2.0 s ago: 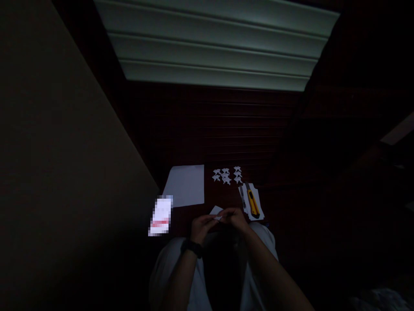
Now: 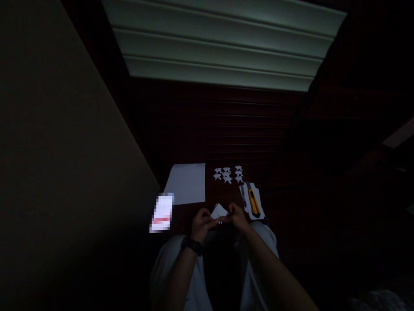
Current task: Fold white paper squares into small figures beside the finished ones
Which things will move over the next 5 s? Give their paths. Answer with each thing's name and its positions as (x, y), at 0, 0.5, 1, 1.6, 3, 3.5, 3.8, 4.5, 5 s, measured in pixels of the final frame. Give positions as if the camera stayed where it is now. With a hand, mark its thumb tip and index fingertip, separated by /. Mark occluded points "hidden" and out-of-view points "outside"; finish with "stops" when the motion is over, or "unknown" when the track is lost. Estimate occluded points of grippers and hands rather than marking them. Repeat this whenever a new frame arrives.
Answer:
left hand: (218, 219)/(211, 216) (216, 216)/(211, 210) (219, 219)/(214, 209) (219, 219)/(214, 208) (217, 216)/(219, 216) (213, 213)/(213, 213) (210, 212)/(207, 206) (211, 213)/(212, 210) (211, 213)/(210, 207)
right hand: (224, 217)/(232, 213) (221, 217)/(227, 209) (220, 223)/(220, 210) (218, 226)/(215, 209) (219, 219)/(222, 207) (220, 214)/(223, 203) (221, 214)/(222, 205) (224, 218)/(215, 210) (223, 212)/(220, 211)

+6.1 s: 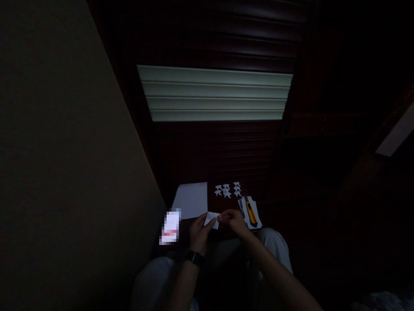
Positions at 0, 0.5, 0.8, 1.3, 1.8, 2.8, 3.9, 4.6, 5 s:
small folded white paper: (213, 220) (219, 229) (222, 227) (224, 229) (220, 227) (217, 226) (219, 233) stops
left hand: (215, 220)/(213, 213) (221, 227)/(222, 216) (223, 226)/(224, 216) (225, 226)/(225, 219) (226, 227)/(224, 219) (220, 224)/(217, 218) (224, 234)/(224, 228) (220, 227)/(219, 220) (220, 224)/(220, 227)
right hand: (220, 217)/(220, 218) (228, 228)/(225, 225) (230, 225)/(227, 225) (229, 223)/(229, 223) (229, 220)/(226, 221) (223, 221)/(223, 216) (224, 232)/(226, 232) stops

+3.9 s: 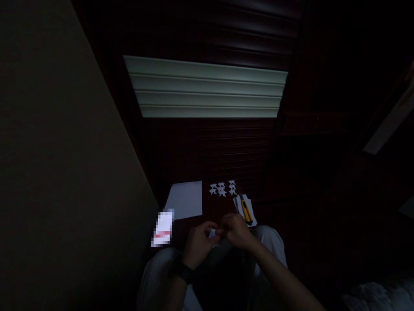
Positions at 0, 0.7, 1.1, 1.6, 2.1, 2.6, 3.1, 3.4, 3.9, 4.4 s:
left hand: (218, 235)/(219, 229) (215, 228)/(214, 221) (215, 225)/(215, 227) (217, 230)/(217, 224) (218, 229)/(218, 223) (218, 232)/(219, 225) (220, 231)/(220, 227) (219, 232)/(220, 227) (221, 238)/(223, 232) (222, 238)/(225, 233)
right hand: (219, 232)/(221, 233) (218, 233)/(218, 229) (219, 232)/(220, 230) (220, 229)/(223, 232) (222, 223)/(222, 227) (222, 230)/(221, 224) (222, 231)/(221, 226) (224, 231)/(222, 229) (227, 236)/(224, 236) (228, 237)/(226, 239)

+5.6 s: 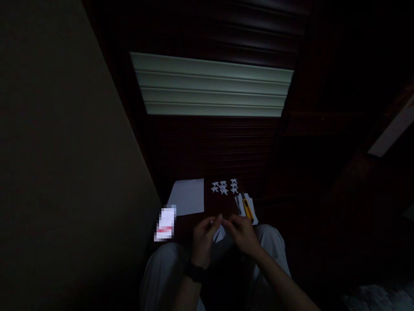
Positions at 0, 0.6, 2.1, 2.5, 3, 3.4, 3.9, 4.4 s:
small folded white paper: (219, 232) (220, 229) (222, 238) (221, 226) (216, 226) stops
left hand: (220, 220)/(222, 219) (217, 218)/(220, 219) (221, 227)/(220, 233) (218, 223)/(218, 220) (215, 220)/(209, 211) (216, 220)/(212, 213) (218, 221)/(216, 216) (219, 222)/(218, 219)
right hand: (226, 221)/(229, 231) (222, 223)/(223, 224) (226, 226)/(231, 237) (223, 228)/(227, 218) (225, 237)/(220, 226) (223, 229)/(220, 227) (225, 227)/(221, 225) (226, 221)/(224, 223)

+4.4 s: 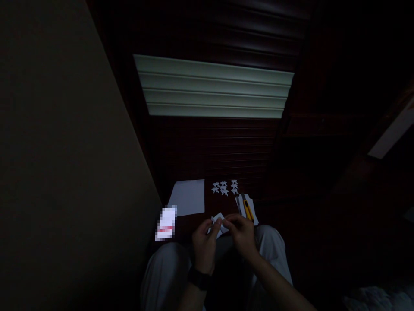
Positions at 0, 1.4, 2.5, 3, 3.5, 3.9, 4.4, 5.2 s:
small folded white paper: (219, 224) (216, 225) (218, 229) (219, 229) (220, 231) (220, 231) (218, 232) (219, 225)
left hand: (220, 222)/(219, 220) (221, 227)/(220, 222) (224, 228)/(222, 228) (223, 229)/(222, 226) (225, 230)/(222, 218) (224, 227)/(224, 222) (223, 224)/(218, 214) (222, 229)/(223, 224)
right hand: (227, 221)/(225, 223) (227, 220)/(227, 222) (226, 221)/(227, 224) (225, 221)/(227, 225) (223, 232)/(224, 223) (224, 236)/(225, 225) (223, 232)/(225, 221) (228, 227)/(227, 217)

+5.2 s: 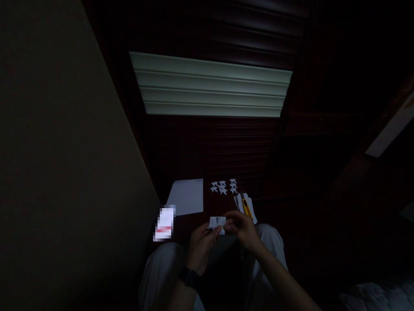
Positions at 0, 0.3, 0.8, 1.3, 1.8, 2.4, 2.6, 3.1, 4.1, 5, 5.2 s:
right hand: (226, 226)/(225, 216) (227, 226)/(227, 214) (227, 223)/(226, 221) (227, 225)/(227, 224) (230, 228)/(226, 226) (233, 238)/(229, 239) (234, 241)/(231, 245) (239, 231)/(236, 232) (239, 225)/(237, 223) (229, 220)/(227, 227) (227, 220)/(226, 225)

